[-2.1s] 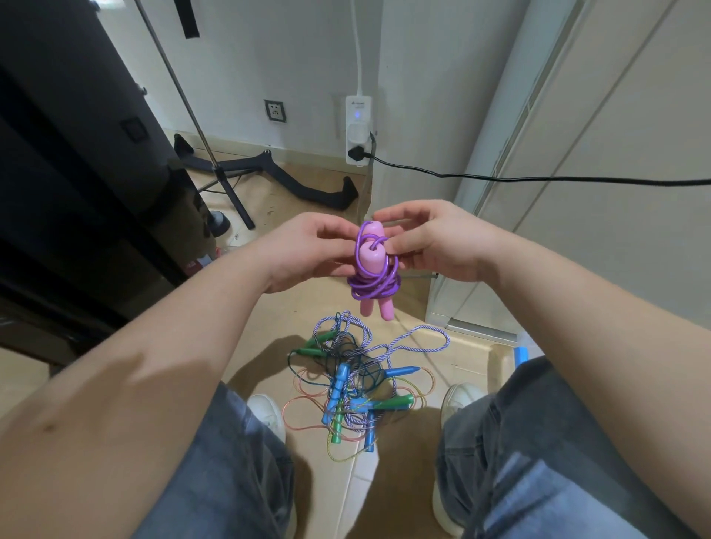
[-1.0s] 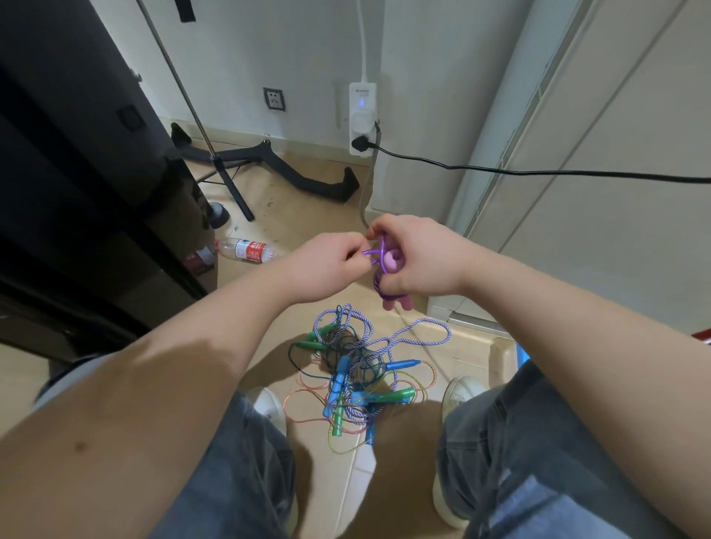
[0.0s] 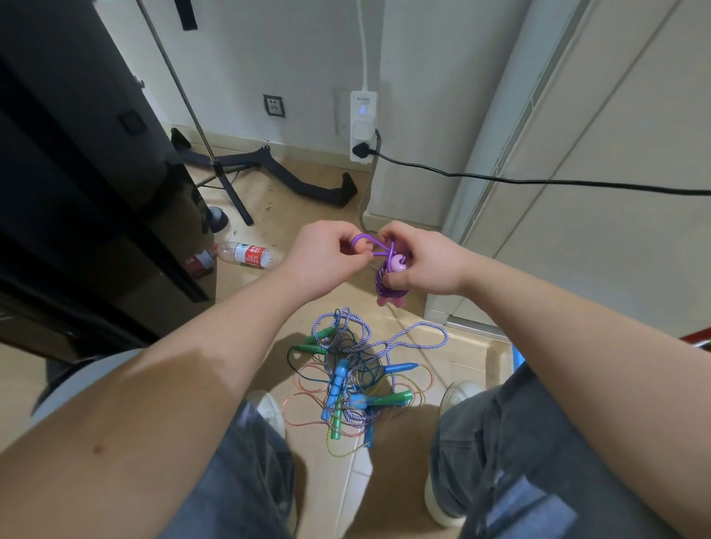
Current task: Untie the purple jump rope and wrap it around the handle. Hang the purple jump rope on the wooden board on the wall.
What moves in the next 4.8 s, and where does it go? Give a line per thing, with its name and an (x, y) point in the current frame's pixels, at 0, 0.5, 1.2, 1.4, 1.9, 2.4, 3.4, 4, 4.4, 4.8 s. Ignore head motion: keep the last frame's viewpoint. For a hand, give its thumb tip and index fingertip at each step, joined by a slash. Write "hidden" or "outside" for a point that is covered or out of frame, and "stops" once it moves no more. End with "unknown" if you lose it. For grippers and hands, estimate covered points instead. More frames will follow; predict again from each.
purple jump rope with pink handles: (392, 273) (372, 266) (370, 236) (351, 224) (314, 161) outside outside outside outside outside
left hand: (368, 252)/(357, 259) (366, 233)/(365, 205) (359, 193)/(364, 187) (340, 182)/(343, 174) (301, 110)/(306, 102) outside unknown
right hand: (387, 282)/(382, 250) (376, 240)/(379, 249) (372, 183)/(379, 195) (350, 176)/(355, 186) (315, 106)/(313, 109) outside unknown

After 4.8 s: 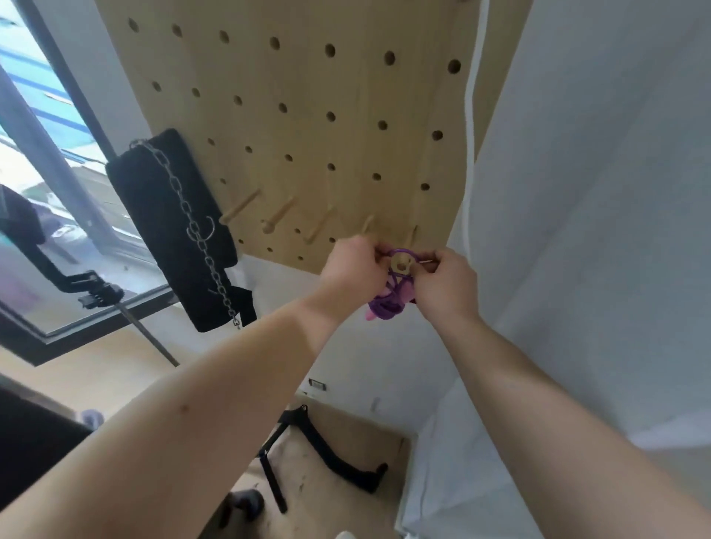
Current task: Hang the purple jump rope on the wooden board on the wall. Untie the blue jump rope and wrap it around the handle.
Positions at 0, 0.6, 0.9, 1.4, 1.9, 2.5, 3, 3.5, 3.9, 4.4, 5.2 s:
purple jump rope with pink handles: (392, 291) (404, 291) (405, 277) (400, 277) (405, 281) (405, 281) (405, 281) hidden hidden hidden hidden
left hand: (376, 255)/(390, 254) (394, 250)/(387, 256) (396, 237)/(395, 243) (375, 243)/(385, 237) (405, 450)/(400, 419) outside outside outside outside outside outside
right hand: (411, 260)/(412, 258) (421, 261)/(412, 253) (418, 241)/(419, 242) (418, 255)/(414, 252) (433, 465)/(426, 418) outside outside outside outside outside outside

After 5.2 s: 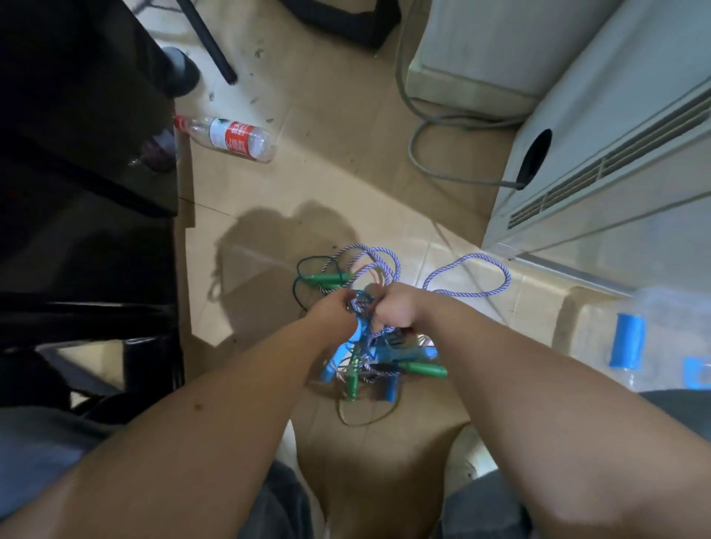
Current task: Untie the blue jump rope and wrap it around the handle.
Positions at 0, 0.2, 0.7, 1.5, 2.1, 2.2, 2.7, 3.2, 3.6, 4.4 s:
blue jump rope with green handles: (353, 300) (360, 307) (403, 446) hidden hidden hidden hidden hidden hidden hidden
tangled bunch of multicolored jump ropes: (372, 339) (377, 376) hidden hidden hidden hidden hidden hidden hidden hidden
left hand: (348, 321)/(353, 298) (348, 319)/(354, 296) (372, 309)/(404, 294) unknown
right hand: (377, 332)/(371, 318) (389, 317)/(385, 313) (396, 292)/(394, 290) unknown

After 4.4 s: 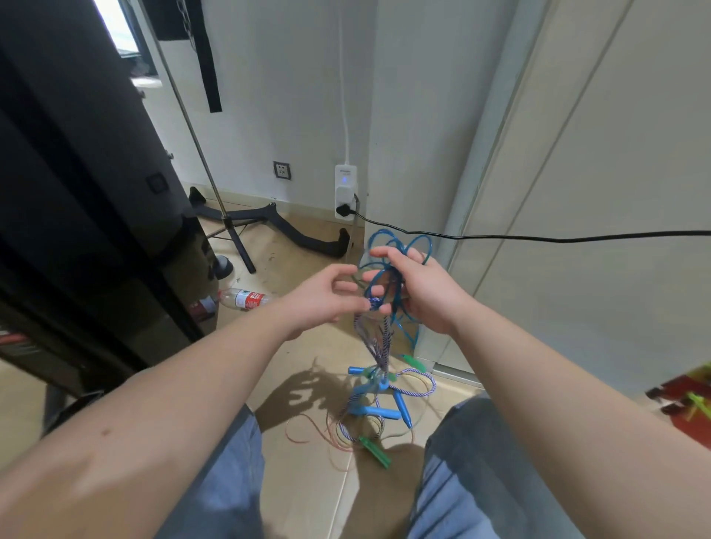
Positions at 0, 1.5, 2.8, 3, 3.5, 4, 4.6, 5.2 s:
blue jump rope with green handles: (391, 280) (355, 302) (373, 272) (377, 290) (363, 284) (380, 287) (373, 296) (367, 273)
tangled bunch of multicolored jump ropes: (374, 400) (359, 428) stops
left hand: (369, 299)/(363, 276) (342, 223)/(365, 232) (367, 244)/(380, 269) (367, 323)/(369, 336) (385, 231)/(384, 224) (363, 305)/(351, 316) (378, 279)/(378, 294) (313, 302)/(310, 318)
right hand: (388, 250)/(371, 254) (367, 320)/(377, 273) (387, 221)/(375, 245) (421, 194)/(403, 210) (372, 269)/(368, 281) (397, 247)/(399, 231) (396, 305)/(378, 264) (441, 243)/(436, 244)

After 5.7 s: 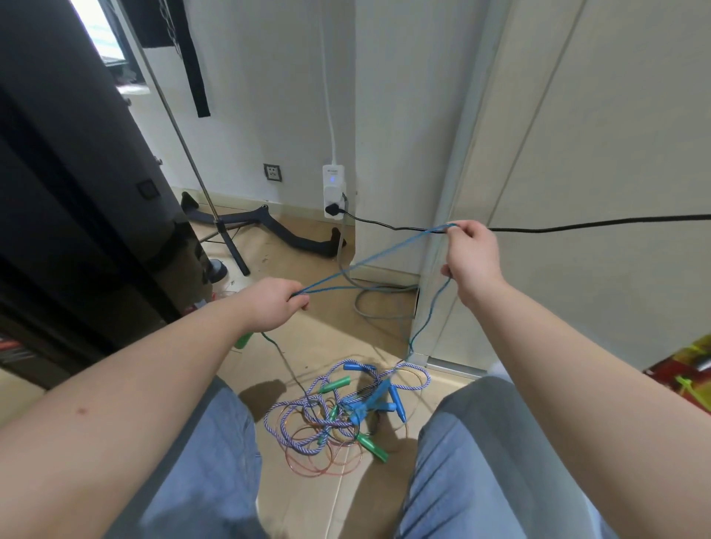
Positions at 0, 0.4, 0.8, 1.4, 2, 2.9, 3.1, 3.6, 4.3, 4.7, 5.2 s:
blue jump rope with green handles: (355, 271) (343, 310) (344, 293) (331, 293) (343, 290) (327, 293) (327, 294) (344, 311) (331, 296) (318, 311) (340, 321)
left hand: (307, 292)/(305, 305) (310, 282)/(313, 298) (339, 270)/(343, 282) (318, 285)/(320, 301) (348, 280)/(340, 302) (309, 296)/(292, 312) (311, 295)/(295, 310) (348, 285)/(354, 301) (326, 293)/(319, 307) (318, 262)/(329, 278) (332, 248)/(343, 252)
right hand: (454, 231)/(443, 228) (419, 270)/(419, 249) (342, 298)/(350, 287) (402, 287)/(404, 278) (349, 282)/(355, 287) (382, 269)/(390, 294) (427, 278)/(436, 289) (375, 307)/(379, 278) (415, 262)/(410, 268) (355, 287)/(361, 309) (330, 336)/(319, 328)

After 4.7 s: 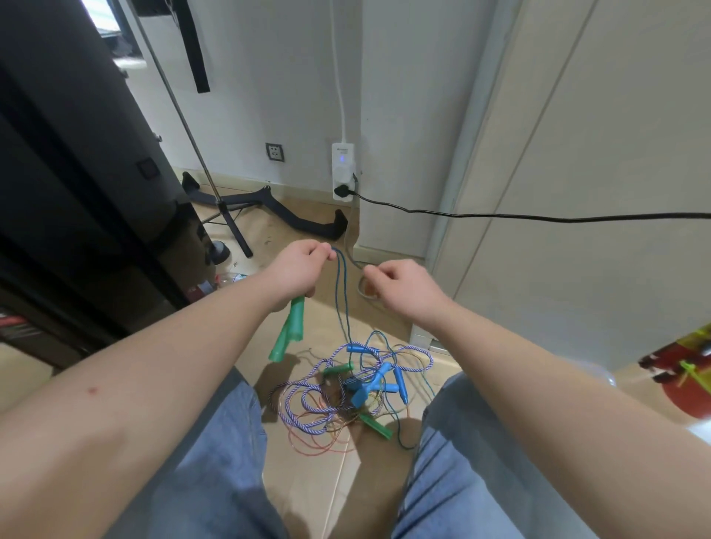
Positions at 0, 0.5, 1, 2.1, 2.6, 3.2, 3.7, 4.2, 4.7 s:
blue jump rope with green handles: (324, 291) (347, 301) (345, 303) (354, 298) (363, 265) (353, 325) (392, 262) (360, 281) (371, 325)
left hand: (324, 241)/(335, 258) (339, 227)/(350, 231) (310, 254)/(316, 266) (329, 275)/(341, 277) (359, 282)/(352, 293) (373, 309)/(354, 300) (377, 289)/(364, 309) (351, 257)/(340, 292) (375, 305)/(345, 311)
right hand: (362, 267)/(368, 290) (337, 317)/(325, 309) (339, 314)/(331, 315) (350, 304)/(345, 317) (368, 278)/(378, 282) (368, 329)/(361, 316) (416, 275)/(415, 273) (360, 295)/(370, 293) (400, 320)/(390, 319)

